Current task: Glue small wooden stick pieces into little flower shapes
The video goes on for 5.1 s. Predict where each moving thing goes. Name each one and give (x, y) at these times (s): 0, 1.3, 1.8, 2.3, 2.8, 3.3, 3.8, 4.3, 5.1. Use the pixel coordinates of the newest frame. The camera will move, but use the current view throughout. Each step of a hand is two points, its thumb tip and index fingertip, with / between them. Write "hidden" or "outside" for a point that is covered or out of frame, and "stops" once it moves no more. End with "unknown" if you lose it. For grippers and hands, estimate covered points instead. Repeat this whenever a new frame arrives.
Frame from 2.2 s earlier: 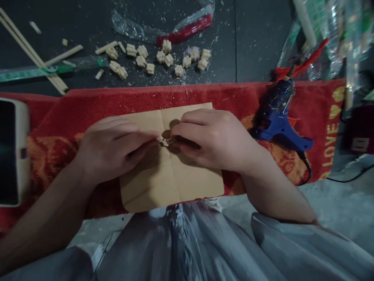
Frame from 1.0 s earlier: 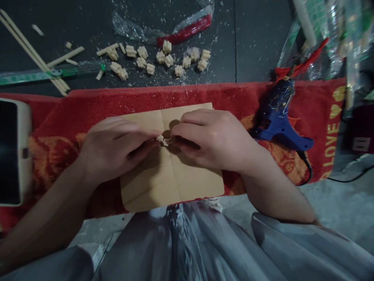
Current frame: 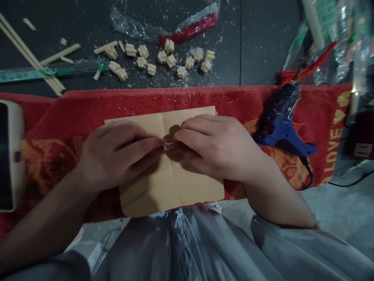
left hand: (159, 151)/(160, 144) (162, 144)/(143, 154) (158, 151)/(155, 152) (159, 150)/(139, 156) (159, 147)/(140, 154) (159, 146)/(143, 155) (161, 146)/(143, 154) (159, 148)/(149, 152) (154, 149)/(146, 154)
right hand: (181, 144)/(178, 145) (177, 142)/(180, 144) (182, 147)/(184, 147) (183, 160)/(180, 158) (184, 147)/(184, 147) (181, 145)/(184, 148) (184, 143)/(186, 148) (184, 142)/(185, 148) (181, 155)/(176, 149)

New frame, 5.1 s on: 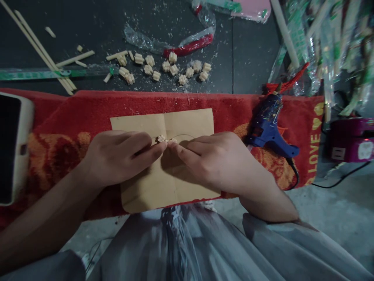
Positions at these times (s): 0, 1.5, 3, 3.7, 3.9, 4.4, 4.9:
left hand: (156, 145)/(148, 151) (158, 143)/(156, 139) (161, 140)/(159, 138) stops

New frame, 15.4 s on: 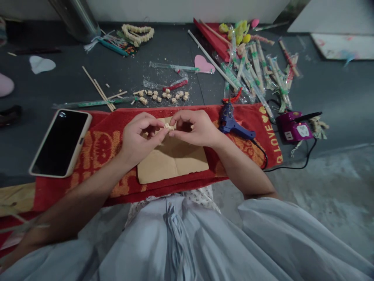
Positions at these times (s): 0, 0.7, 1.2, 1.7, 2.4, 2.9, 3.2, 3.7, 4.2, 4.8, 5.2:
blue hot glue gun: (228, 123) (228, 121) (227, 120) (247, 111) (228, 97) (202, 114) (202, 116) (202, 115) stops
small wooden stick flower cluster: (169, 127) (166, 129) (171, 135) (171, 136) (169, 131) (164, 128) stops
left hand: (167, 129)/(164, 129) (164, 131)/(162, 130) (170, 136)/(166, 135) (170, 137)/(168, 136) (165, 132)/(164, 132) (162, 129)/(162, 129) stops
right hand: (167, 136)/(170, 127) (199, 114)/(201, 120) (230, 130)/(235, 123) (244, 117)/(242, 113) (227, 110)/(223, 122) (206, 124)/(205, 134) (206, 125)/(205, 135) (206, 126)/(207, 137) (206, 125)/(209, 138) (207, 126)/(209, 138) (208, 124)/(207, 135)

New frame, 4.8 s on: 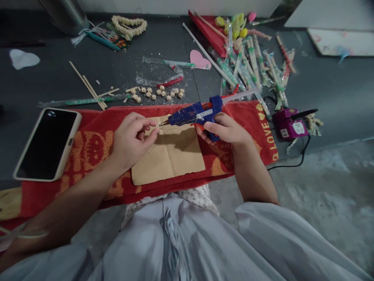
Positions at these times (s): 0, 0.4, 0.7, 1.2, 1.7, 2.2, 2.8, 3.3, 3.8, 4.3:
blue hot glue gun: (198, 114) (199, 112) (214, 103) (226, 109) (221, 114) stops
small wooden stick flower cluster: (160, 127) (160, 126) (160, 127) (161, 128) (162, 127) (163, 131) stops
left hand: (156, 128)/(157, 127) (157, 129)/(157, 126) (156, 128)/(156, 126) (156, 129)/(157, 128) (160, 129)/(157, 128) (162, 130)/(160, 130) (156, 138)/(158, 132) (156, 134)/(159, 132) stops
right hand: (202, 125)/(205, 137) (203, 123)/(203, 134) (212, 118)/(211, 129) (238, 111)/(234, 105) (217, 130)/(213, 119) (165, 130)/(167, 129) (172, 135)/(171, 136) (170, 133)/(171, 136) stops

